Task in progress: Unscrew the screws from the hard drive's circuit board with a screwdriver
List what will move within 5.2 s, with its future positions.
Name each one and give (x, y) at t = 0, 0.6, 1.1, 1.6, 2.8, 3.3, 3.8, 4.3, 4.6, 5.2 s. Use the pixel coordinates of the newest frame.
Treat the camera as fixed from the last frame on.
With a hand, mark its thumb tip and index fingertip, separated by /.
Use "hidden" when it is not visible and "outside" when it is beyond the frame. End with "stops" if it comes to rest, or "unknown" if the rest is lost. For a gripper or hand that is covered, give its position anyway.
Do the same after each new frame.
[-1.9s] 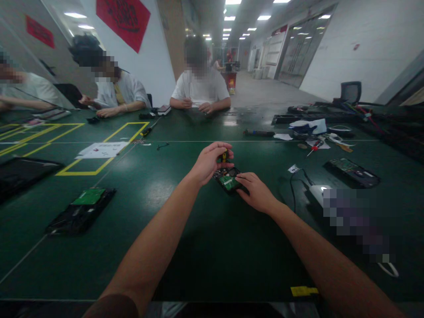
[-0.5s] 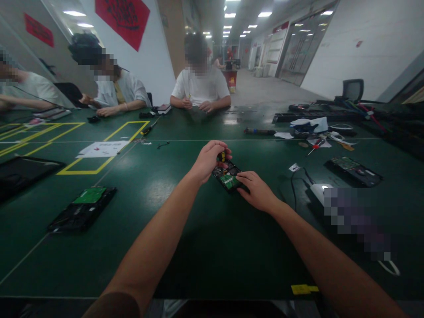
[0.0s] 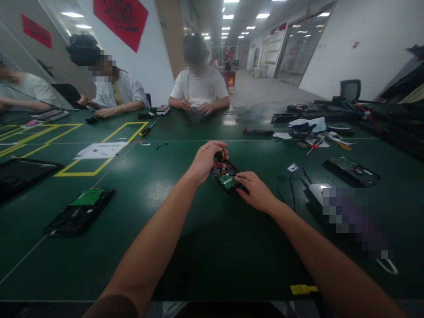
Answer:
left hand: (222, 148)/(227, 146) (227, 149)/(232, 149) (226, 147)/(228, 150) (226, 149)/(229, 149) (225, 150)/(229, 148) (228, 148)/(232, 151) (228, 149)/(228, 150) (228, 150)/(231, 150) (226, 149)/(232, 153) (231, 149)/(234, 153)

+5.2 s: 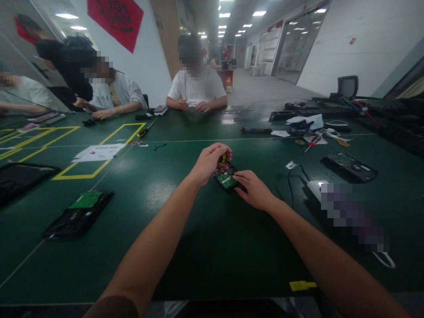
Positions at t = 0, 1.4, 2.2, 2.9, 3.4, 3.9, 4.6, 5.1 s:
left hand: (227, 148)/(230, 153) (225, 149)/(228, 151) (225, 149)/(228, 151) (224, 149)/(228, 152) (221, 147)/(226, 148) (224, 148)/(229, 148) (222, 147)/(226, 146) (217, 144)/(222, 147)

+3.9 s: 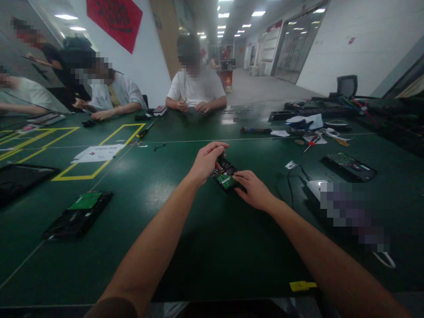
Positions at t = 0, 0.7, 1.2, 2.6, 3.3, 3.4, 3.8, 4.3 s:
left hand: (224, 148)/(228, 147) (222, 146)/(225, 146) (216, 144)/(222, 147) (216, 143)/(220, 146) (222, 145)/(224, 147) (222, 145)/(222, 146) (219, 143)/(223, 146) (225, 145)/(227, 147)
right hand: (237, 188)/(231, 178) (237, 188)/(231, 178) (237, 188)/(232, 178) (237, 188)/(232, 178) (237, 188)/(232, 179) (237, 187)/(232, 179) (237, 187)/(231, 179) (239, 180)/(237, 173)

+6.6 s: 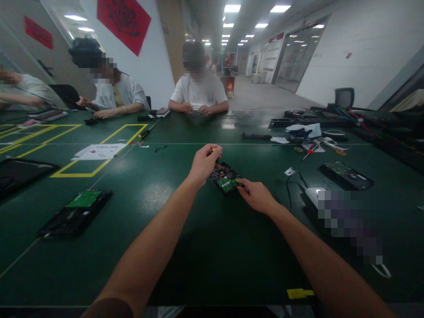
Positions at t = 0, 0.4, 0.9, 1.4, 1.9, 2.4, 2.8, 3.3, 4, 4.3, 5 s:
yellow and black screwdriver: (215, 157) (219, 161) (221, 160) (222, 163) (220, 160) (221, 161) (222, 158) (221, 158) (221, 161) stops
left hand: (223, 148)/(223, 150) (224, 150)/(226, 148) (226, 149)/(227, 152) (225, 152)/(227, 151) (222, 151)/(226, 150) (225, 148)/(227, 153) (225, 148)/(226, 153) (224, 148)/(226, 153) (227, 151)/(229, 155) stops

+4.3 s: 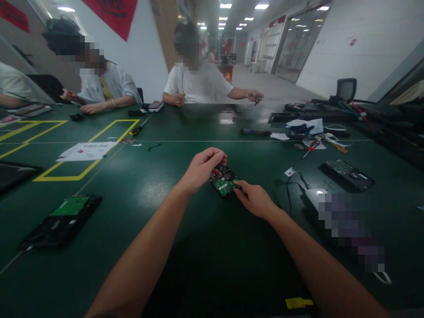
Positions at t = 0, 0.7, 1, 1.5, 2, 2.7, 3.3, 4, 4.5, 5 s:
left hand: (224, 154)/(226, 159) (225, 155)/(227, 159) (225, 155)/(227, 159) (225, 155)/(228, 159) (223, 156)/(224, 154) (221, 154)/(223, 152) (213, 152)/(219, 151) (218, 153)/(222, 152) (222, 155)/(225, 153) (217, 154)/(223, 155)

